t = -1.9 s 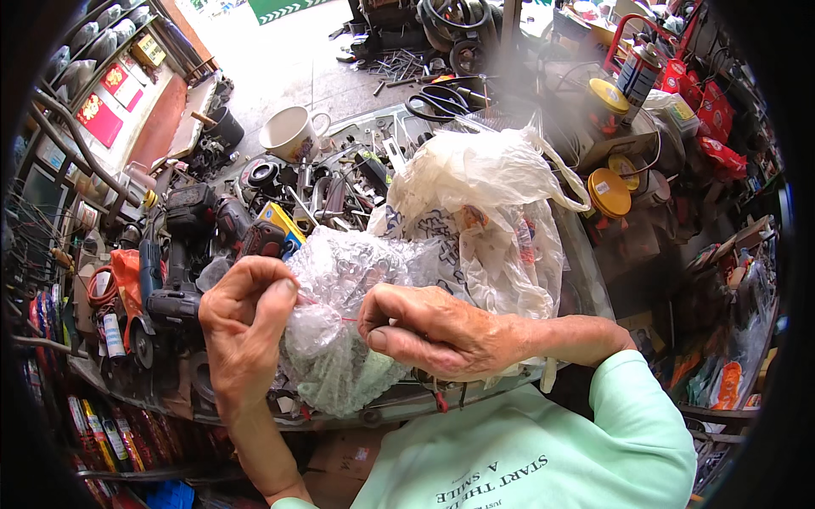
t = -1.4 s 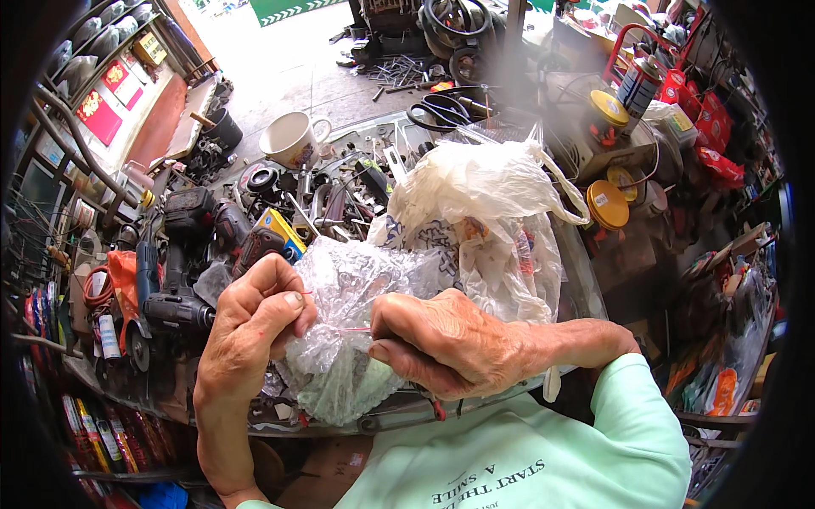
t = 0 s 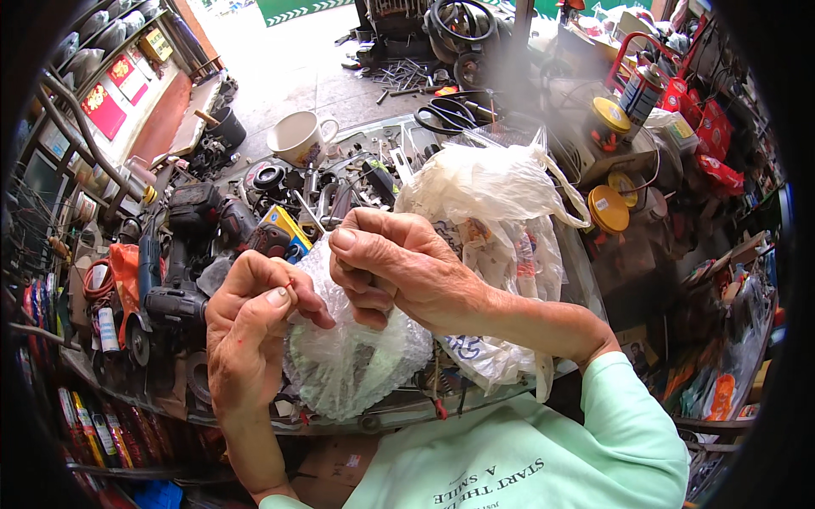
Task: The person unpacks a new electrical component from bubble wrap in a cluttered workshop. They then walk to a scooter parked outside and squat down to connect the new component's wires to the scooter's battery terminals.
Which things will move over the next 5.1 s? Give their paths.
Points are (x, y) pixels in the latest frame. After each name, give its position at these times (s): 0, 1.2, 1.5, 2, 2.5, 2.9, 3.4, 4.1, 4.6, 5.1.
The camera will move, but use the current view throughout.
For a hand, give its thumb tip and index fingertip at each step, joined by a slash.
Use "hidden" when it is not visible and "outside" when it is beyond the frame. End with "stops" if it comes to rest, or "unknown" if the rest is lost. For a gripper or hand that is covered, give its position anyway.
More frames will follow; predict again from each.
tied bubble-wrap bundle: (350, 341) (340, 325) (351, 326) (360, 326) (350, 331) (357, 336) (353, 342) (398, 291) (410, 339) (399, 352)
thin red tie wire: (306, 277) (296, 311) (293, 289) (303, 292) (306, 298) (325, 293) (309, 285) hidden hidden hidden
left hand: (279, 293)/(288, 292) (265, 307)/(267, 295) (298, 318)/(297, 305) (330, 326)/(299, 319) (285, 315)/(304, 315) (313, 314)/(318, 315) (298, 299)/(298, 297) (296, 287)/(303, 291) (324, 281)/(326, 274) (331, 325)/(308, 297)
right hand: (338, 232)/(351, 266) (376, 316)/(388, 203) (416, 286)/(396, 268) (382, 308)/(380, 298) (360, 315)/(372, 317) (351, 311)/(366, 321) (342, 310)/(342, 303) (326, 295)/(333, 294) (320, 304)/(330, 311) (319, 302)/(324, 309)

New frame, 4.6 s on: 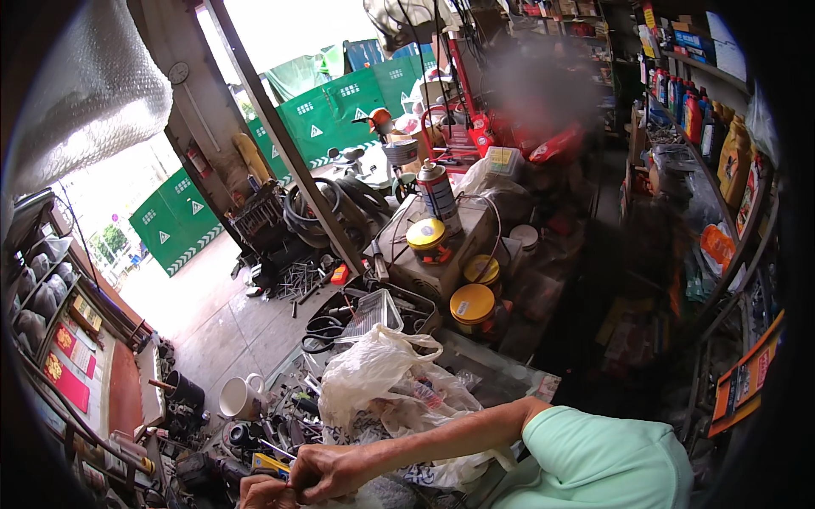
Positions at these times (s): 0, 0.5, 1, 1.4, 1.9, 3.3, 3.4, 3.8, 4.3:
tied bubble-wrap bundle: (372, 494) (368, 504) (353, 507) outside (335, 508) (331, 504) (331, 505) stops
thin red tie wire: hidden hidden hidden hidden (304, 499) outside hidden hidden hidden
left hand: (294, 487)/(291, 483) (313, 508)/(289, 498) (301, 505)/(269, 487) (302, 497)/(295, 501) (279, 494)/(280, 500) outside outside/(308, 501) (318, 508)/(314, 501) outside/(312, 506)
right hand: (305, 500)/(316, 502) (301, 499)/(310, 502) (307, 502)/(309, 506) (310, 501)/(309, 503) (309, 497)/(314, 504) outside outside outside (340, 501)/(317, 500)

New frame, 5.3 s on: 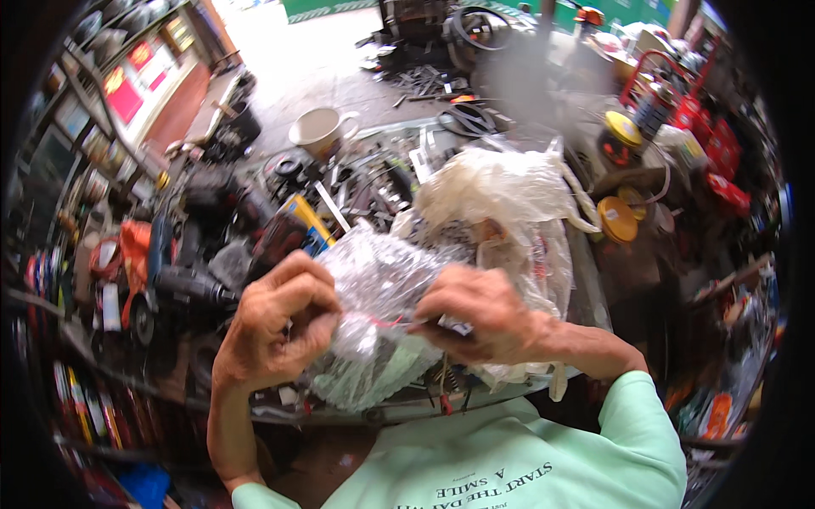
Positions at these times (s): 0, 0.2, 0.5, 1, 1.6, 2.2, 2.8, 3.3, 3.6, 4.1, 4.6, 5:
tied bubble-wrap bundle: (376, 318) (352, 320) (358, 318) (352, 301) (214, 486) (348, 492) (404, 415) (392, 393) (399, 376) (391, 349) (417, 349) (408, 336)
thin red tie wire: (376, 321) (394, 317) (410, 309) (386, 313) hidden hidden hidden hidden hidden hidden hidden hidden
left hand: (321, 321)/(325, 315) (289, 362)/(261, 333) (401, 403)/(306, 361) (396, 378)/(296, 354) outside outside (395, 428)/(391, 431) (402, 388)/(394, 387) (410, 372)/(400, 367) (393, 339)/(380, 339) (410, 342)/(406, 339) (402, 332)/(401, 327)
right hand: (416, 341)/(422, 312) (436, 317)/(432, 221) (413, 313)/(398, 222) (419, 335)/(381, 206) outside (328, 492)/(332, 469) (409, 398)/(421, 388) (423, 384)/(431, 382) (410, 372)/(416, 366) (417, 372)/(422, 367) (426, 400)/(430, 394) (430, 410)/(431, 404)

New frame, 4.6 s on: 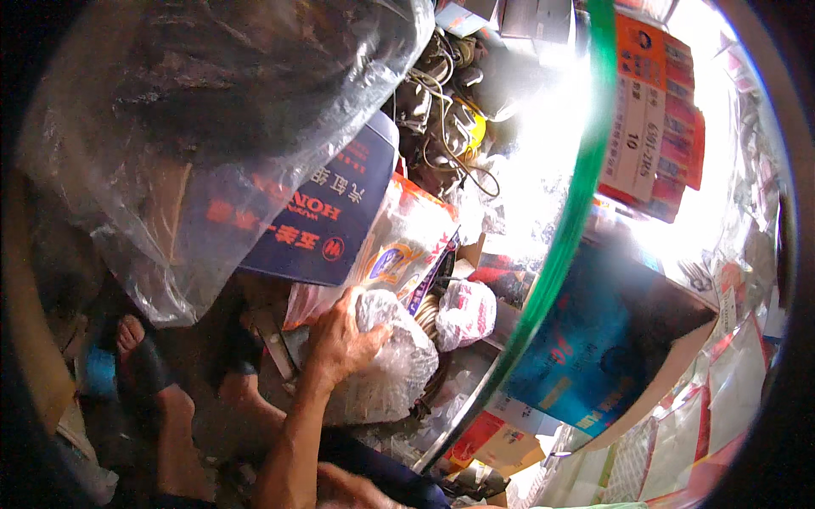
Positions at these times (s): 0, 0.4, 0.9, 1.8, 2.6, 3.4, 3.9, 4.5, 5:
tied bubble-wrap bundle: (379, 359) (431, 343) (470, 296) hidden hidden hidden hidden hidden hidden
clear plastic bag with dark part: (216, 121) (216, 121) (216, 121) (216, 121) (200, 59) (329, 196) (393, 200) (434, 197) (434, 197)
left hand: (381, 327)/(369, 297) (423, 311)/(407, 285) (472, 284)/(453, 252) (339, 338)/(330, 323) (194, 480)/(185, 463) (195, 444)/(180, 419) (213, 453)/(191, 425) (237, 479)/(221, 459) outside
right hand: (308, 496)/(295, 468) outside (338, 492)/(317, 466) (267, 490)/(255, 472) (307, 69)/(319, 127) (461, 300)/(420, 271) (399, 285)/(374, 268) (269, 378)/(272, 365) (164, 438)/(204, 412)

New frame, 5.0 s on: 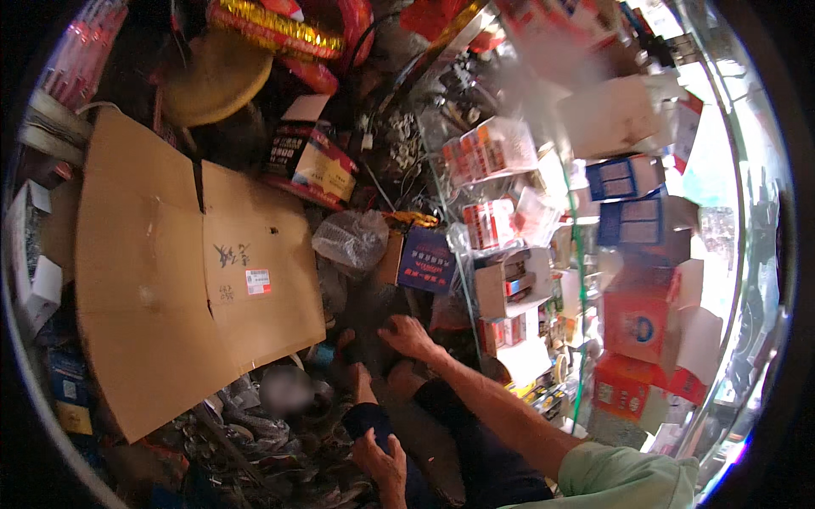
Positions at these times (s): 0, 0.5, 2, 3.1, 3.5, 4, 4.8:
headlight in bubble-wrap sleeve: (352, 239) (347, 241) (405, 310) (399, 364) (404, 382) (372, 383) hidden
left hand: (390, 433)/(370, 430) (375, 433)/(351, 435) (367, 304)/(367, 291) (338, 371)/(344, 361) (325, 406)/(332, 389) (305, 471)/(287, 417) outside
right hand: (378, 331)/(393, 329) (355, 266)/(358, 238) (402, 361)/(406, 342) (423, 379)/(408, 354) (447, 368)/(417, 326) (569, 436)/(558, 354) unknown

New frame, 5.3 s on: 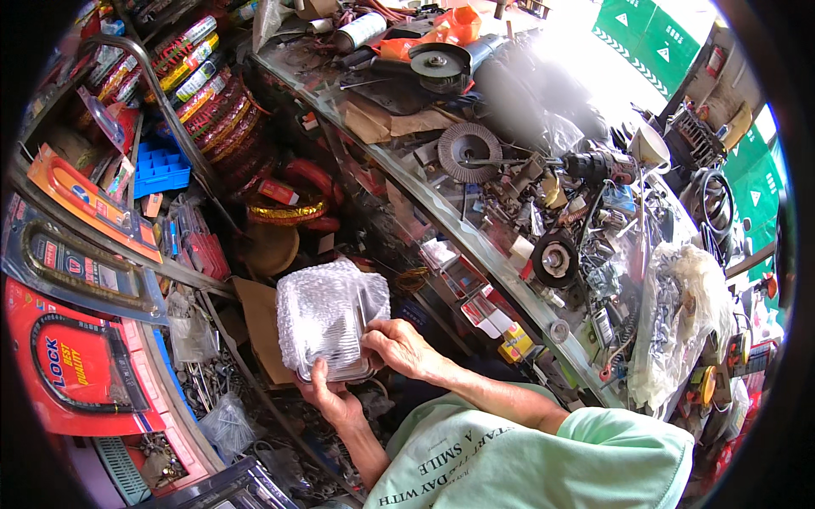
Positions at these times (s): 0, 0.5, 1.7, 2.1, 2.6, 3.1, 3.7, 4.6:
headlight in bubble-wrap sleeve: (331, 321) (327, 319) (368, 334) (375, 323) (366, 316) (364, 302) (342, 335) (330, 338)
left hand: (317, 365)/(301, 351) (364, 366)/(300, 360) (278, 345)/(295, 324) (316, 351)/(337, 323) (296, 334)/(305, 307) (362, 356)/(370, 330) (345, 388)/(364, 349) (354, 384)/(348, 369)
right hand: (365, 336)/(368, 352) (381, 293)/(357, 303) (427, 286)/(384, 304) (411, 273)/(382, 293) (424, 290)/(397, 305) (440, 281)/(404, 283) (394, 308)/(375, 309) (380, 339)/(400, 322)

